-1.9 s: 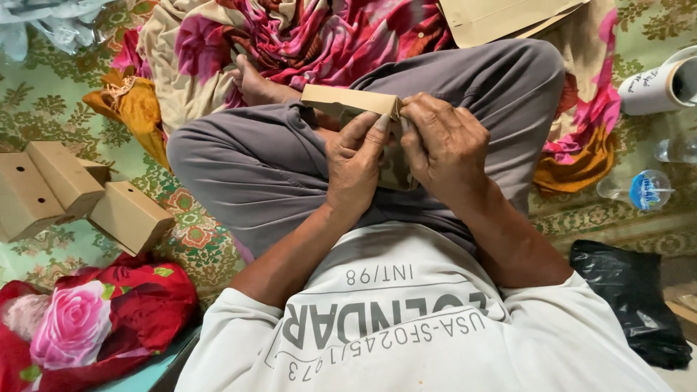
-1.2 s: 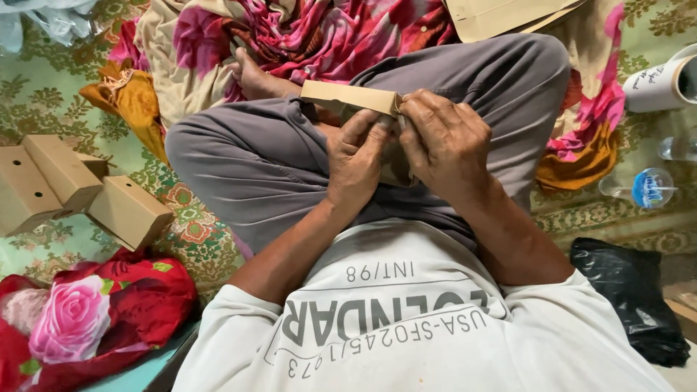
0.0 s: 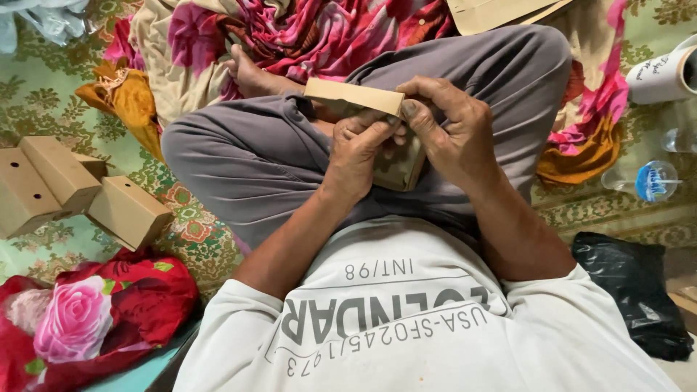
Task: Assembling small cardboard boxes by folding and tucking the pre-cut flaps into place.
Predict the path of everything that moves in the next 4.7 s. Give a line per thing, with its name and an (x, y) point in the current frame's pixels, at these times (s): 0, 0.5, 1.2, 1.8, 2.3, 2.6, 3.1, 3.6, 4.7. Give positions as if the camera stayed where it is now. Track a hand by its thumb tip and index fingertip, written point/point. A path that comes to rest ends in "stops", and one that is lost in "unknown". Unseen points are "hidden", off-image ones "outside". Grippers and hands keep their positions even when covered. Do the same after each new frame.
small brown cardboard box: (375, 125) (372, 127) (373, 133) (381, 118) (374, 122) (373, 121) (416, 133) (416, 132) (416, 141)
left hand: (397, 119)/(401, 119) (387, 115)/(387, 127) (372, 127)/(371, 128) (392, 142)/(390, 139) (402, 148)/(386, 129) (375, 138)/(376, 136) (389, 176)/(390, 178) (365, 119)/(372, 125) (360, 134)/(358, 113)
right hand: (406, 102)/(401, 90) (400, 101)/(395, 93) (406, 96)/(400, 91) (403, 90)/(397, 86) (394, 100)/(388, 102) (391, 103)/(386, 102) (441, 49)/(424, 76) (439, 65)/(428, 87) (463, 152)/(471, 117)

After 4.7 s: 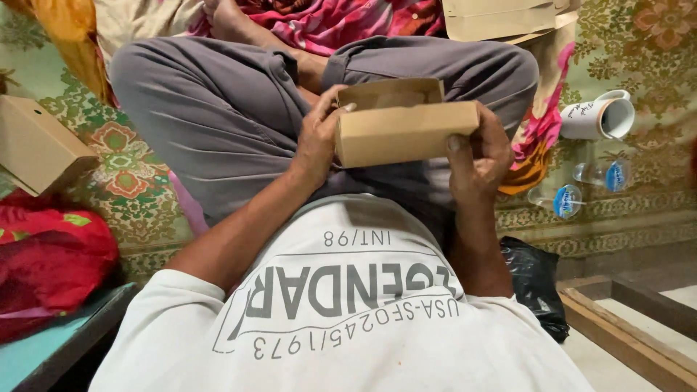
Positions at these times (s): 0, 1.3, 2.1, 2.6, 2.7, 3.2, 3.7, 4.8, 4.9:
small brown cardboard box: (405, 123) (382, 125) (371, 128) (377, 120) (378, 120) (383, 115) (397, 110) (393, 134) (393, 134)
left hand: (349, 105)/(349, 84) (343, 98)/(348, 74) (328, 85)/(360, 94) (362, 106)/(347, 77) (360, 107)/(349, 80) (358, 109)/(351, 73) (358, 95)/(348, 68) (353, 97)/(348, 73) (355, 97)/(349, 75)
right hand: (452, 140)/(463, 109) (382, 126)/(389, 105) (326, 136)/(349, 104) (355, 151)/(379, 125) (353, 155)/(378, 131) (375, 127)/(393, 112) (450, 117)/(463, 90) (426, 181)/(441, 168) (426, 181)/(443, 167)

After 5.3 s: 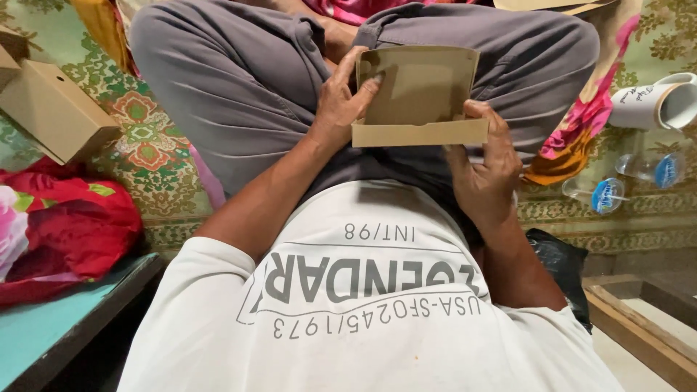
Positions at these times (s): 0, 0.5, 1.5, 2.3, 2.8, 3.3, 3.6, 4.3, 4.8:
small brown cardboard box: (418, 100) (407, 95) (413, 102) (421, 97) (410, 99) (402, 99) (396, 101) (417, 81) (416, 97)
left hand: (375, 82)/(366, 50) (366, 75)/(362, 45) (374, 69)/(365, 42) (366, 69)/(368, 33) (369, 75)/(369, 42) (372, 78)/(377, 46) (387, 90)/(380, 48) (374, 74)/(370, 38) (377, 93)/(386, 58)
right hand: (451, 135)/(468, 109) (439, 130)/(460, 103) (434, 143)/(450, 128) (474, 100)/(487, 80) (420, 97)/(434, 68) (402, 78)/(412, 72) (393, 80)/(407, 67) (455, 99)/(488, 47) (435, 126)/(475, 58)

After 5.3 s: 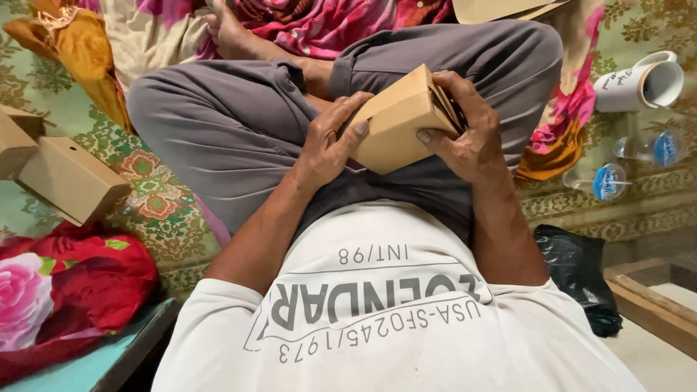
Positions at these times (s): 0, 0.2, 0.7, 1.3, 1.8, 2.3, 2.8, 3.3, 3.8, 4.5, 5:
left hand: (364, 123)/(371, 96) (370, 128)/(372, 98) (368, 123)/(367, 91) (396, 106)/(386, 84) (405, 89)/(394, 91) (409, 86)/(386, 97) (412, 73)/(387, 97) (411, 71)/(383, 99) (412, 68)/(380, 103) (411, 88)/(388, 103) (387, 107)/(387, 80)
right hand: (421, 131)/(434, 78) (422, 122)/(444, 78) (415, 119)/(445, 86) (410, 117)/(436, 82) (410, 112)/(437, 81) (415, 101)/(435, 78) (437, 86)/(430, 77) (433, 86)/(425, 76) (431, 85)/(423, 74) (426, 87)/(425, 73) (410, 99)/(412, 62)

